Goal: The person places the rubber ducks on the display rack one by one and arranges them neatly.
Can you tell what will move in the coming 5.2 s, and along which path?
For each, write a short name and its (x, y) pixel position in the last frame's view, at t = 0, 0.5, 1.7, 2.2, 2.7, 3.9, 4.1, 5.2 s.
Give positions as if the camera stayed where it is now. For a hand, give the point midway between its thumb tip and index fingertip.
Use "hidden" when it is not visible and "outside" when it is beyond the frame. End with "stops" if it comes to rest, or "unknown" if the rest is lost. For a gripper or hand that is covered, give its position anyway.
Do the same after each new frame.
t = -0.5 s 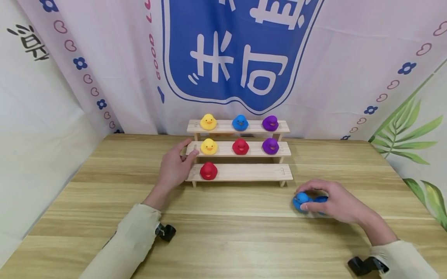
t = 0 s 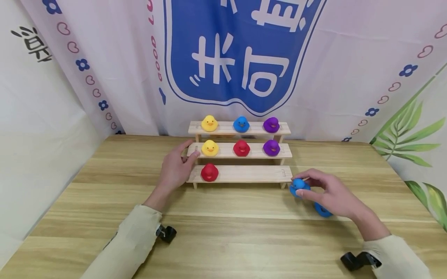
blue rubber duck: (300, 188) (291, 181) (254, 175) (245, 176) (242, 174) stops
right hand: (288, 185) (278, 176) (244, 174) (236, 174) (234, 172) (233, 173) (234, 173) (238, 171)

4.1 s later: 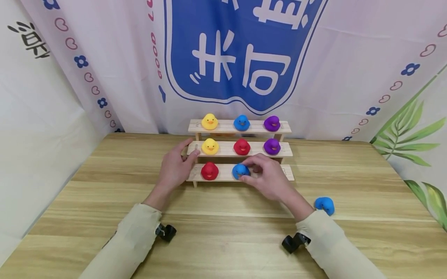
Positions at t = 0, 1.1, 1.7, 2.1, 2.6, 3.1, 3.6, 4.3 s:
blue rubber duck: (324, 206) (324, 206) (324, 206) (324, 206) (324, 206) (324, 206) (323, 204) (313, 181)
right hand: (234, 172) (238, 170) (268, 168) (284, 171) (306, 184) (316, 198) (315, 202) (306, 178)

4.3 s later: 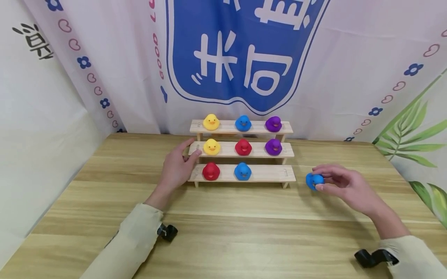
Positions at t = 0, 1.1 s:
blue rubber duck: (315, 181) (287, 174)
right hand: (307, 179) (280, 173)

